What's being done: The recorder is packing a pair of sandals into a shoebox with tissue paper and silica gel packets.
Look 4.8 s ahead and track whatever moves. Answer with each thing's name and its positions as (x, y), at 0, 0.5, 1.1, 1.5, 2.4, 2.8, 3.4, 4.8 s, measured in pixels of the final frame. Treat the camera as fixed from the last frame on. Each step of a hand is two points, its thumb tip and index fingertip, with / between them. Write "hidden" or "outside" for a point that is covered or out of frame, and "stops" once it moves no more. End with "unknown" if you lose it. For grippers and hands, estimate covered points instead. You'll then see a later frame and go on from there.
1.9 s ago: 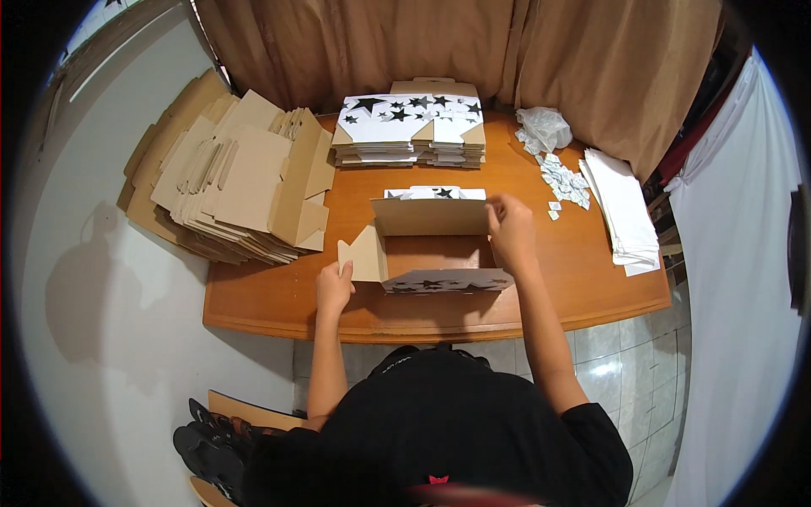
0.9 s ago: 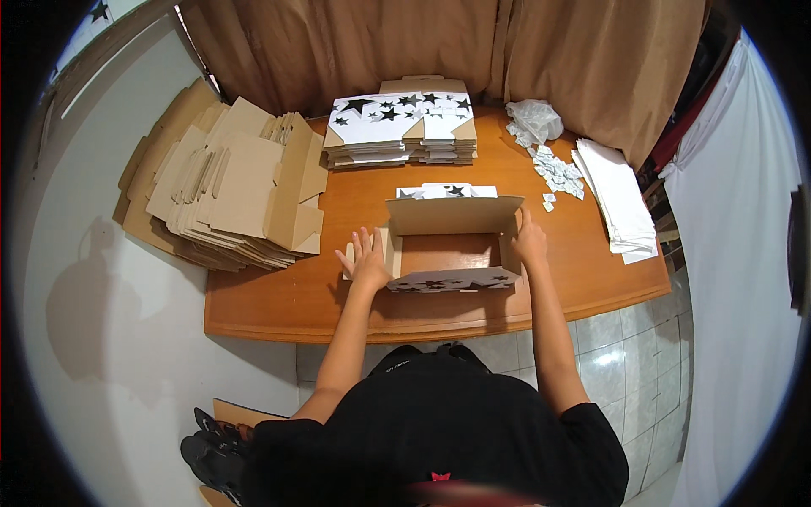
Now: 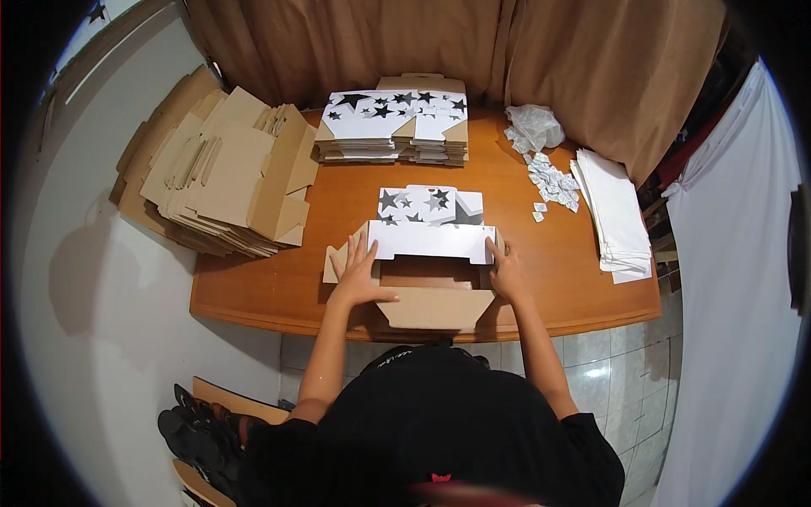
left hand: (398, 305)/(370, 238) (428, 296)/(409, 244) (428, 289)/(409, 253) (430, 288)/(411, 250) (398, 276)/(392, 252) (412, 294)/(402, 270) (407, 274)/(402, 265) (381, 263)/(365, 251)
right hand: (492, 269)/(488, 240) (538, 260)/(524, 262) (461, 255)/(484, 223) (461, 256)/(483, 224) (455, 256)/(476, 218) (455, 254)/(476, 219) (473, 230)/(475, 218) (459, 247)/(479, 218)

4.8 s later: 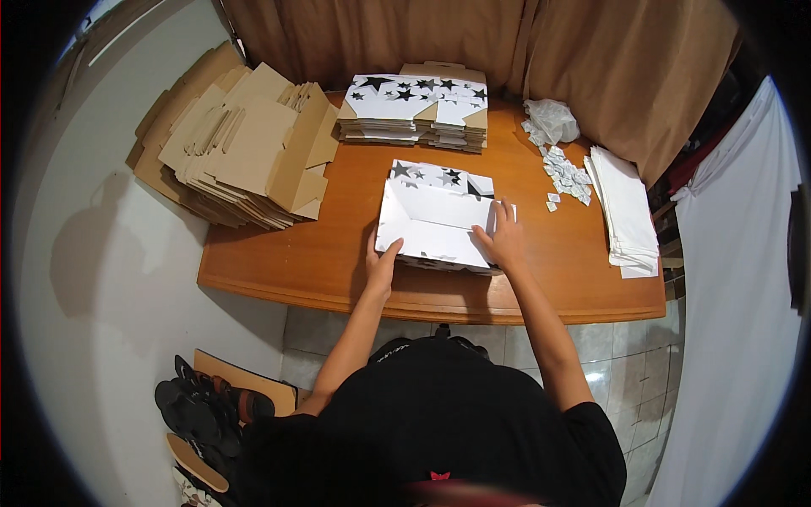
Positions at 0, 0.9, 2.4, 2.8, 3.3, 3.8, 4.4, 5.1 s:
star-patterned shoebox: (444, 224) (416, 217) (438, 228) (470, 218) (479, 212) (478, 205) stops
white tissue paper sheet: (625, 204) (625, 204) (625, 204) (625, 204) (625, 204) (632, 208) (632, 208) (596, 229)
left hand: (400, 238)/(383, 226) (471, 276)/(478, 276) (386, 245)/(375, 231) (419, 230)/(410, 218) (529, 251)/(532, 236) (588, 266)/(594, 250) (593, 247)/(594, 230) (571, 221)/(569, 213)
right hand: (477, 229)/(498, 202) (486, 223)/(478, 226) (496, 251)/(496, 248) (525, 244)/(533, 238) (569, 260)/(574, 254) (611, 250)/(621, 242) (616, 241)/(616, 241) (556, 255)/(559, 253)

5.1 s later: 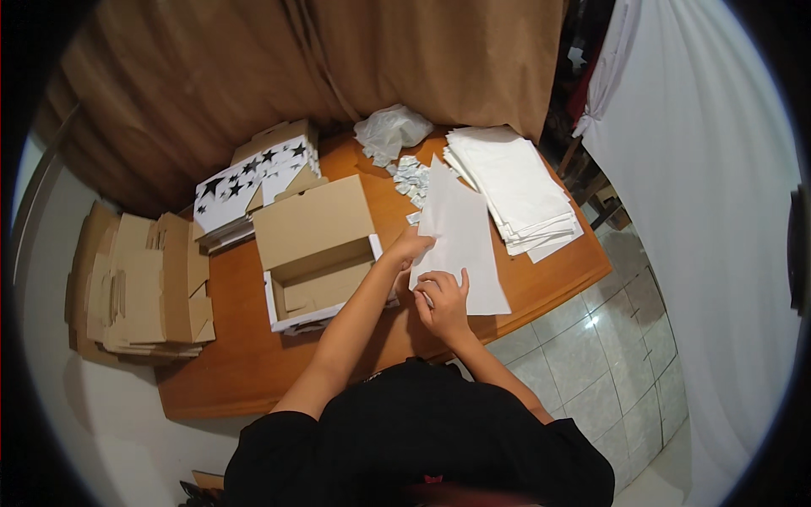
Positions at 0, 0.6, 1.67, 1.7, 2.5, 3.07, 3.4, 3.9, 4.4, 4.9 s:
white tissue paper sheet: (456, 241) (320, 268) (323, 253) (323, 253) (313, 248) (306, 258) stops
left hand: (436, 238)/(435, 227) (301, 280)/(298, 271) (350, 295)/(354, 297) (349, 296)/(354, 296) (323, 298)/(324, 290) (274, 368)/(270, 357) (309, 461)/(302, 455) outside outside outside
right hand: (417, 295)/(420, 292) (355, 274)/(354, 262) (340, 249)/(332, 223) (340, 249)/(333, 223) (337, 277)/(338, 247) (305, 359)/(295, 342) (306, 440)/(294, 433) outside outside outside

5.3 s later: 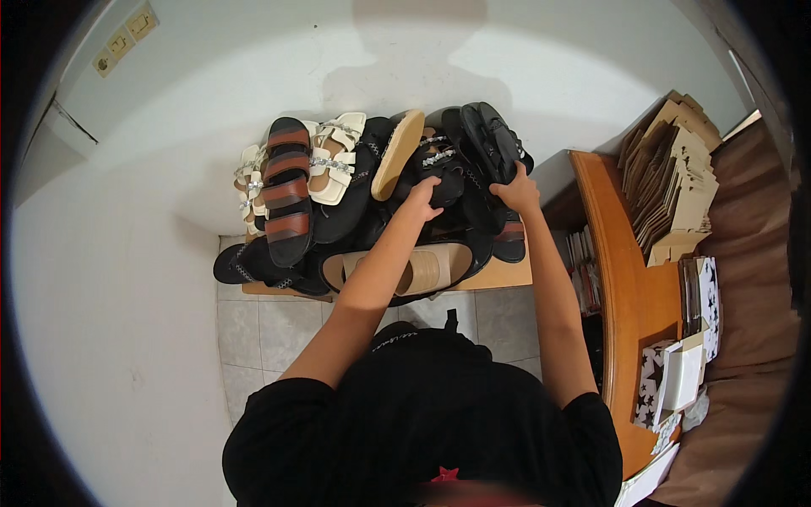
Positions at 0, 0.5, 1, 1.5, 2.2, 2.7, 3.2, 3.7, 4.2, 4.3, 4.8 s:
pair of black rhinestone sandals: (440, 165) (435, 152) (423, 148) (373, 142) (363, 160) (372, 172) (371, 174) (382, 176) (381, 178) (381, 179) (393, 180)
pair of black flip-flops: (492, 143) (491, 143) (493, 145) (482, 146) (414, 173) (420, 201) stops
pair of black flip-flops: (471, 177) (471, 177) (471, 177) (471, 177) (471, 177) (476, 154) (477, 156) (484, 145) (485, 158) (485, 157) (490, 165)
left hand: (441, 176)/(434, 182) (433, 160)/(435, 160) (406, 152)/(414, 150) (347, 184)/(363, 176) (343, 208)/(348, 193) (349, 218)/(352, 204) (349, 220)/(353, 205) (357, 222)/(361, 208) (355, 226)/(361, 210) stops
right hand: (493, 190)/(520, 161) (490, 189)/(518, 163) (493, 188)/(522, 166) (473, 173)/(500, 160) (393, 213)/(423, 193) (476, 178)/(501, 156) (454, 205)/(493, 173) (462, 183)/(506, 163) (466, 209)/(498, 173) (471, 195)/(505, 165) (480, 186)/(504, 163)

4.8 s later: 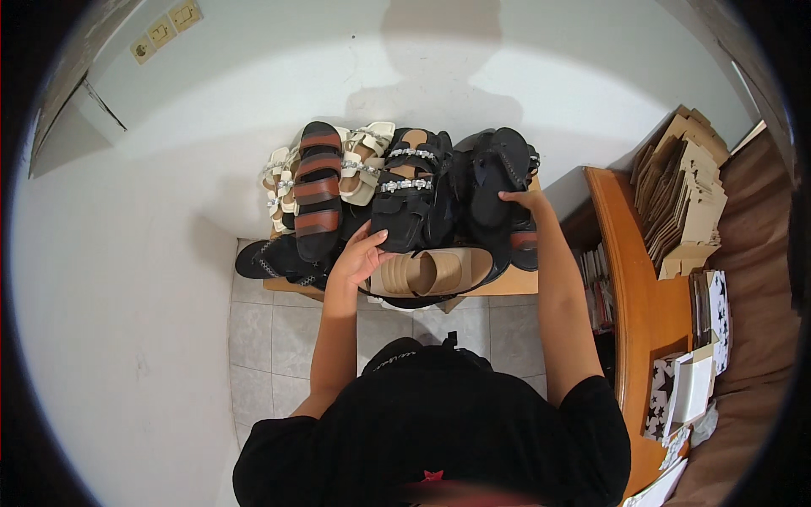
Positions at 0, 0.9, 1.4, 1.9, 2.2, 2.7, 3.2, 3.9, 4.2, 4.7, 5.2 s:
pair of black rhinestone sandals: (408, 189) (332, 180) (346, 186) (379, 180) (407, 180) (580, 248) (647, 384) (693, 395) (696, 397) (680, 387) (662, 385)
pair of black flip-flops: (499, 175) (456, 144) (398, 162) (422, 159) (441, 173) (441, 173) (441, 173) hidden hidden hidden hidden
left hand: (375, 235)/(381, 220) (323, 227)/(323, 211) (333, 233)/(336, 217) (363, 227)/(365, 209) (385, 226)/(390, 208) (536, 262)/(544, 247) (636, 355)/(637, 355) (698, 341)/(688, 352) (674, 355)/(682, 342) stops
right hand: (490, 197)/(512, 175) (462, 171)/(498, 159) (404, 176)/(440, 182) (413, 186)/(441, 181) (462, 177)/(463, 181) (641, 256)/(629, 245) (663, 392)/(659, 395) (685, 425)/(687, 427) (688, 425)/(689, 429) (676, 407)/(678, 410) (657, 406)/(659, 413)

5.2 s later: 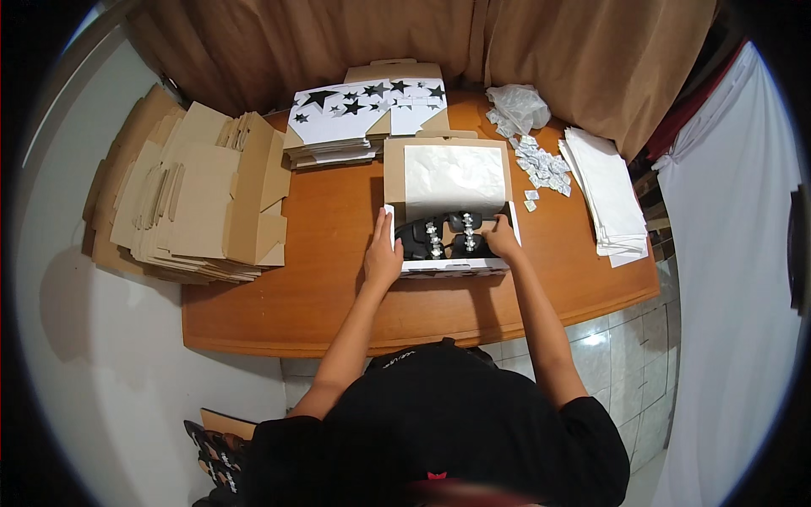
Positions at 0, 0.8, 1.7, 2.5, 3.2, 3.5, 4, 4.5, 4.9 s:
white tissue paper sheet: (454, 181) (454, 181) (457, 186) (460, 213) (458, 242) stops
pair of black rhinestone sandals: (450, 236) (408, 240) stops
small white silica gel packet: (530, 205) (528, 205) (488, 209) hidden hidden hidden hidden hidden hidden
left hand: (397, 239)/(388, 211) (452, 226)/(454, 200) (432, 198)/(398, 184) (412, 216)/(411, 214) (415, 273)/(411, 257) (452, 289)/(439, 263) (437, 264)/(422, 257) (412, 269)/(403, 238) (402, 265)/(387, 249)
right hand: (483, 230)/(496, 216) (532, 205)/(535, 199) (497, 207)/(498, 198) (501, 213)/(502, 203) (496, 265)/(496, 252) (469, 280)/(473, 257) (459, 272)/(463, 258) (509, 170)/(514, 171) (512, 221)/(514, 211)

